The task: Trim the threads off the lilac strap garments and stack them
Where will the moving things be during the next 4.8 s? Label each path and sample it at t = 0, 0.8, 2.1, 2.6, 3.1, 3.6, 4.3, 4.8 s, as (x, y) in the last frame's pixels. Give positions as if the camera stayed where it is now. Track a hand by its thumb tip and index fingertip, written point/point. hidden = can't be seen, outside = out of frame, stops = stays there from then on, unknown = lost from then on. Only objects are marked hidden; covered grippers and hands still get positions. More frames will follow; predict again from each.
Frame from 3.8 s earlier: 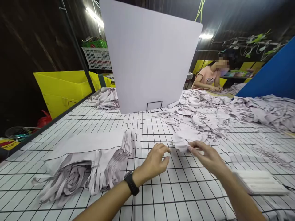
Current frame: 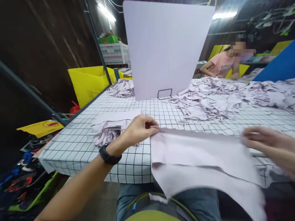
lilac strap garment: (205, 161) (177, 137) (175, 139) (178, 139) (180, 137) (179, 136) (178, 135) (177, 134)
left hand: (160, 130)/(160, 130) (183, 148)/(193, 147) (199, 158)/(205, 155) (201, 158)/(208, 157) (214, 180)/(220, 181) (202, 166)/(204, 170) (189, 146)/(191, 146) (187, 141)/(188, 144)

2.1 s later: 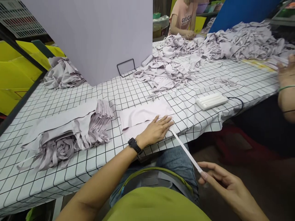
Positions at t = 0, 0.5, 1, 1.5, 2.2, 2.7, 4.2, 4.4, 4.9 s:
lilac strap garment: (145, 119) (146, 118) (146, 117) (147, 115) stops
left hand: (169, 129)/(174, 123) (171, 129)/(176, 124) (180, 149)/(185, 147) (171, 138)/(172, 142) (159, 121)/(161, 120) (157, 116)/(159, 118) (159, 115)/(158, 121) stops
right hand: (200, 172)/(195, 166) (215, 173)/(203, 168) (182, 146)/(177, 146) (173, 141)/(171, 146) (166, 124)/(167, 131) (162, 116)/(163, 125) (159, 115)/(167, 122) (159, 115)/(167, 121) (160, 118)/(166, 122)

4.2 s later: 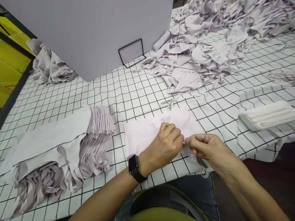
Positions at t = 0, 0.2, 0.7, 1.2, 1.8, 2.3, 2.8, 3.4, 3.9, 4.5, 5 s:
lilac strap garment: (159, 132) (159, 132) (160, 132) (160, 132) (160, 132) (160, 131) (160, 131) (160, 131) (163, 135) (162, 141) (162, 150)
left hand: (182, 138)/(179, 145) (182, 138)/(178, 146) (180, 137)/(177, 145) (178, 138)/(176, 146) (182, 138)/(180, 145) (181, 137)/(179, 145) (181, 137)/(178, 145) (179, 138)/(178, 145) (168, 150)/(172, 143) (122, 151)/(132, 145) (167, 218)/(178, 209)
right hand: (182, 140)/(195, 153) (183, 141)/(196, 152) (184, 143)/(193, 151) (182, 142)/(192, 152) (182, 140)/(197, 151) (181, 142)/(193, 151) (181, 141)/(196, 151) (183, 137)/(194, 147) (208, 180)/(207, 178) (156, 208)/(162, 216) outside

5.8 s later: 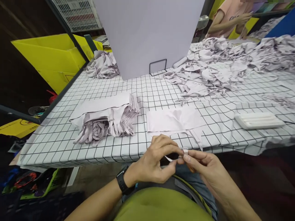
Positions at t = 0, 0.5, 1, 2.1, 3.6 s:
lilac strap garment: (174, 122) (174, 121) (174, 120) (174, 120) (182, 113)
left hand: (173, 161)/(183, 156) (162, 133)/(165, 131) (166, 127)/(167, 129) (166, 130)/(165, 135) (149, 106)/(147, 106)
right hand: (183, 155)/(178, 157) (171, 140)/(171, 148) (169, 128)/(173, 139) (167, 126)/(173, 134) (207, 101)/(211, 98)

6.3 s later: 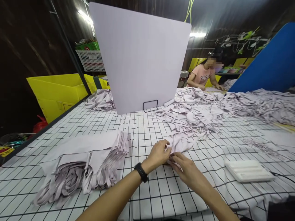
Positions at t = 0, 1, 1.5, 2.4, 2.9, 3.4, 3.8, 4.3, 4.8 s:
lilac strap garment: (179, 144) (181, 146) (174, 179) (178, 173) (172, 179) (172, 173) (170, 183) (169, 173) (160, 179)
left hand: (170, 147)/(170, 146) (161, 163)/(160, 164) (150, 202)/(156, 202) (184, 213)/(185, 214) outside (154, 211)/(158, 218) outside (128, 192)/(149, 187) (125, 182)/(134, 188)
right hand: (174, 160)/(169, 162) (204, 121)/(199, 120) (195, 168)/(194, 169) (196, 163)/(193, 163) (174, 166)/(172, 167) (186, 151)/(188, 153) (183, 178)/(174, 170) (185, 152)/(188, 155) (156, 162)/(152, 157)

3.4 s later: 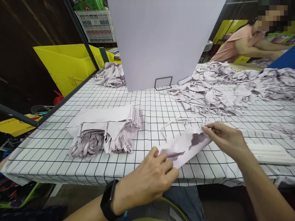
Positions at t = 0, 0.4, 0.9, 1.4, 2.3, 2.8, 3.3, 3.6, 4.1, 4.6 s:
lilac strap garment: (185, 146) (181, 154) (183, 146) (173, 150) (177, 122) (176, 112) (169, 137) (157, 136) (175, 141) (162, 143)
left hand: (167, 173)/(170, 178) (164, 186)/(177, 184) (143, 157)/(163, 155) (140, 149)/(148, 155) (141, 144)/(150, 146) (142, 115)/(146, 115) (132, 101)/(138, 105) (184, 114)/(177, 117) (180, 121)/(192, 124) (176, 123)/(193, 109)
right hand: (203, 129)/(204, 131) (195, 152)/(186, 145) (203, 129)/(204, 133) (169, 136)/(164, 132) (203, 96)/(203, 96) (213, 92)/(213, 92) (205, 170)/(204, 174) (185, 122)/(179, 112) (187, 120)/(175, 103) (190, 117)/(189, 126)

